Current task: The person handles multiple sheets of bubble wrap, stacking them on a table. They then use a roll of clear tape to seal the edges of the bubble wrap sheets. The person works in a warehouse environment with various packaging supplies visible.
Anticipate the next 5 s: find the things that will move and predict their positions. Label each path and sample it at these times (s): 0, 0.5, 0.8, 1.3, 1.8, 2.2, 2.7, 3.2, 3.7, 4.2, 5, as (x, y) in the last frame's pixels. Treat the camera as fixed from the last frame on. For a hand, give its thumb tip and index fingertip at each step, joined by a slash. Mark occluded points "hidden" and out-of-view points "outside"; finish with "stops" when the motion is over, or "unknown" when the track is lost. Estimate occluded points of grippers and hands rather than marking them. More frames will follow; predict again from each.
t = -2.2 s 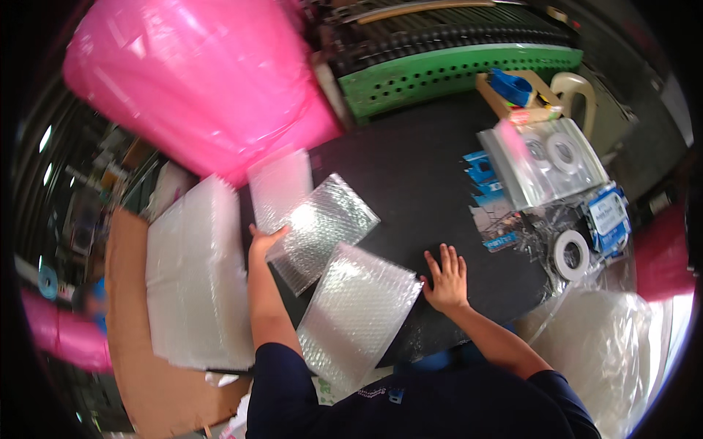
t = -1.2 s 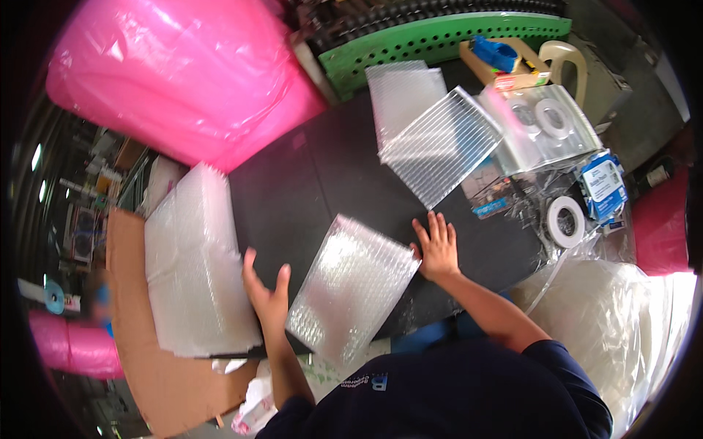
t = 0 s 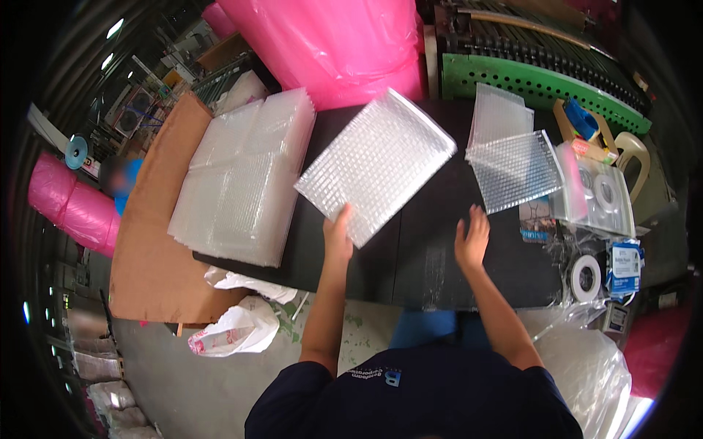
neat stack of bubble wrap pouches: (376, 167) (329, 142) (346, 131) (327, 138) stops
small bunch of bubble wrap pouches: (500, 123) (500, 123) (500, 123) (475, 108) (415, 171) (380, 232) (385, 235) (389, 237) (432, 226) (463, 251) (474, 248)
single bubble wrap pouch: (514, 170) (514, 170) (514, 170) (498, 160) (463, 238) (480, 259) (484, 231) (386, 231) (425, 221) (459, 249) (473, 248)
left hand: (345, 208)/(342, 199) (313, 162)/(324, 161) (324, 147)/(317, 166) (484, 143)/(465, 150) (378, 201)/(360, 185) (355, 259)/(332, 236) (358, 256)/(342, 231) (316, 216)/(336, 226) (389, 265)/(379, 238) (419, 282)/(391, 221) (430, 267)/(421, 245)
right hand: (458, 226)/(471, 209) (439, 247)/(447, 224) unknown

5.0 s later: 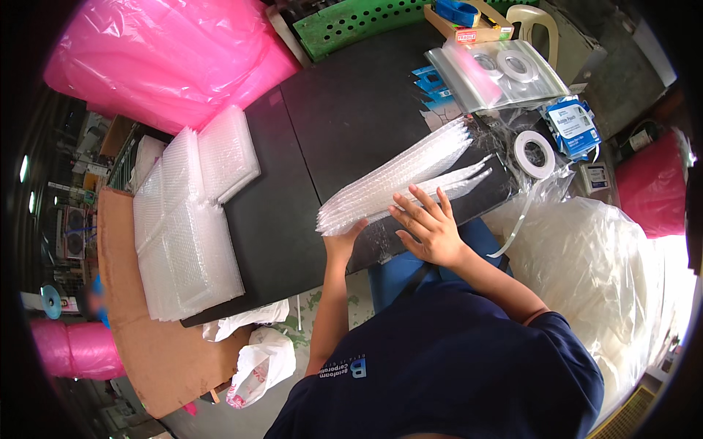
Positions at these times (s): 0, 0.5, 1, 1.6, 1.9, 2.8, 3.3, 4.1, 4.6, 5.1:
small bunch of bubble wrap pouches: (393, 181) (391, 182) (391, 179) (289, 149) (219, 136) (229, 146) stops
single bubble wrap pouch: (393, 181) (391, 182) (391, 180) (293, 148) (225, 133) hidden hidden hidden hidden hidden
large clear plastic bag: (588, 274) (588, 274) (588, 274) (588, 274) (588, 274) (588, 274) (576, 296) (589, 320) (574, 321) (569, 306)
left hand: (366, 219)/(349, 203) (366, 218)/(351, 202) (366, 220)/(353, 205) (286, 222)/(268, 217) (287, 221)/(271, 219) (273, 216)/(258, 215) (270, 217)/(255, 218) (405, 185)/(397, 169) (399, 183)/(392, 170) (406, 184)/(404, 171)
right hand: (404, 231)/(394, 207) (380, 219)/(385, 191) (389, 222)/(365, 168) (303, 146)/(309, 127) (221, 115)/(228, 125) (541, 186)/(564, 178) (573, 332)/(588, 338) (642, 308)/(653, 304) (592, 392)/(597, 410) (574, 381)/(577, 387)

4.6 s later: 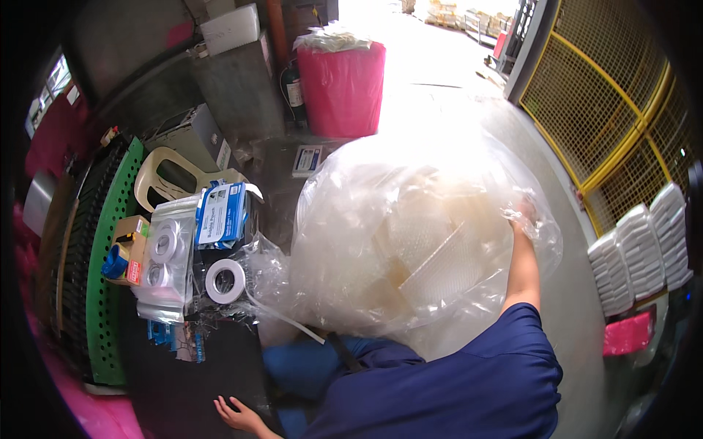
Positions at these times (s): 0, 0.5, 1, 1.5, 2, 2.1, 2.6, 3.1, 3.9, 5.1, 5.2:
fanned bunch of bubble wrap pouches: hidden hidden hidden hidden (432, 213) (432, 236) (259, 369) (227, 394) (179, 396) (177, 384) (177, 384)
large clear plastic bag: (417, 236) (410, 228) (390, 239) (397, 228) (405, 246) (412, 256) (352, 267) (352, 267) (352, 267) (380, 253) (385, 245)
left hand: (229, 399)/(219, 398) (229, 398)/(218, 395) (235, 401)/(223, 399) (238, 396)/(225, 394) (232, 396)/(222, 396) (216, 394)/(207, 393) (195, 407)/(192, 403) (196, 413)/(190, 410) (215, 425)/(221, 419) (217, 413)/(208, 423) (217, 412)/(208, 422)
right hand: (500, 209)/(524, 193) (488, 223)/(497, 215) (488, 260)/(495, 255) (481, 248)/(484, 233) (479, 228)/(474, 190) (467, 233)/(459, 190) (300, 375)/(242, 287) (247, 384)/(205, 347) (238, 401)/(202, 399) (331, 268)/(337, 231) (334, 250)/(345, 216)

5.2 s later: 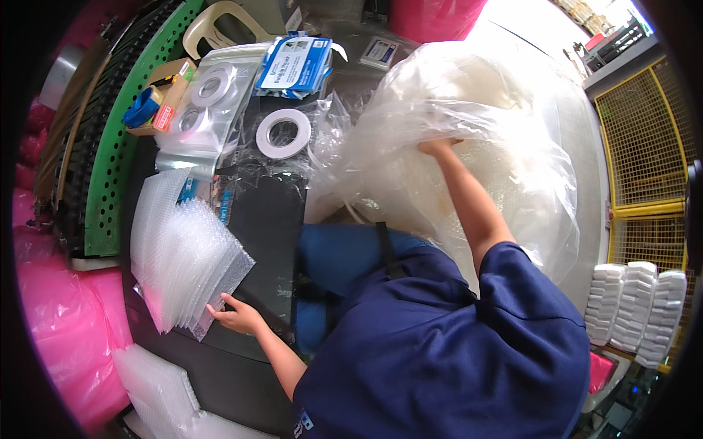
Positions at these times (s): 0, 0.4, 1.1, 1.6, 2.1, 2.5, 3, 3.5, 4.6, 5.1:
fanned bunch of bubble wrap pouches: hidden hidden hidden (460, 172) (270, 16) (170, 230) (159, 249) (160, 243) (103, 281) (152, 334)
large clear plastic bag: (461, 154) (461, 160) (454, 151) (462, 158) (447, 144) stops
left hand: (222, 294)/(207, 305) (223, 295)/(208, 305) (228, 287)/(213, 296) (226, 291)/(211, 300) (225, 289)/(211, 297) (217, 304)/(203, 317) (215, 262)/(174, 247) (187, 250)/(162, 227) (134, 319)/(128, 332) (202, 403)/(194, 387)
right hand: (411, 138)/(432, 109) (417, 152)/(459, 154) (463, 117)/(477, 111) (517, 156)/(503, 104) (405, 31)/(394, 29) (189, 199)/(207, 178) (258, 176)/(260, 156) (294, 169)/(289, 148) (160, 289)/(139, 257) (181, 255)/(172, 238)

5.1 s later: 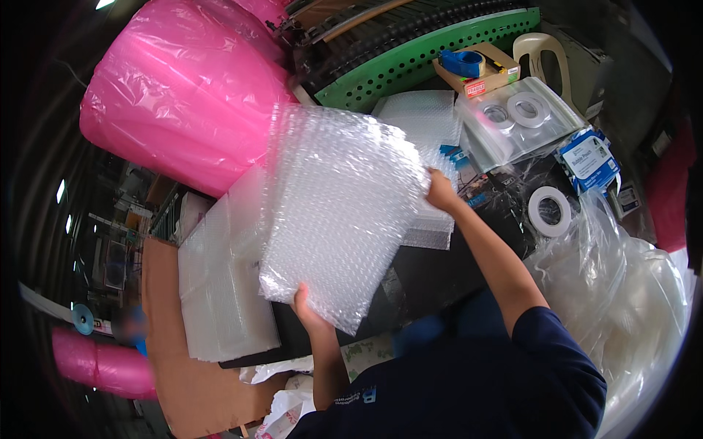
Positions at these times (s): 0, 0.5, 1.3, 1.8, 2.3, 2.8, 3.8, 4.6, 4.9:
fanned bunch of bubble wrap pouches: (338, 214) (404, 256) (414, 279) (345, 285) (426, 267) (410, 257) stops
left hand: (297, 285)/(301, 267) (353, 318)/(339, 289) (337, 277)/(348, 274) (321, 268)/(330, 269) (383, 277)/(390, 259) (528, 436)/(553, 429) unknown
right hand: (407, 193)/(409, 174) (472, 258)/(483, 214) (469, 280)/(470, 266) (442, 284)/(436, 272) (480, 274)/(465, 269) (471, 273)/(455, 269) unknown

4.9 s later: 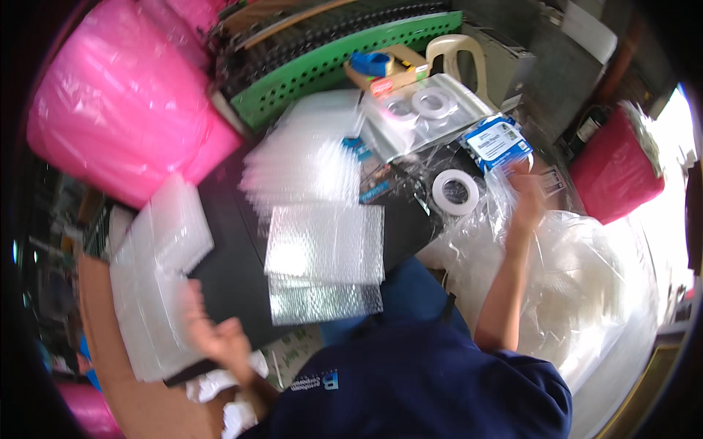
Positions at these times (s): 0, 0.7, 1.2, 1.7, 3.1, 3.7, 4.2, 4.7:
large clear plastic bag: (560, 291) (551, 296) (543, 282) (542, 284) (542, 289) (543, 293) (534, 300) (537, 296)
white tape roll with a loose strip: (455, 192) (455, 192) (455, 192) (462, 191) (465, 197) (466, 197) (484, 195) (466, 198)
left hand: (232, 337)/(194, 311) (362, 278)/(361, 266) (451, 278)/(453, 266) (442, 285)/(440, 284) (428, 230)/(429, 230) (429, 228)/(429, 229) (416, 299)/(414, 306) (373, 225)/(375, 222)
right hand: (525, 198)/(516, 185) (444, 281)/(444, 280) (456, 273)/(454, 271) (472, 285)/(478, 254) (490, 293)/(487, 288) (491, 290)/(489, 284) (437, 291)/(450, 284) (497, 300)/(499, 299)

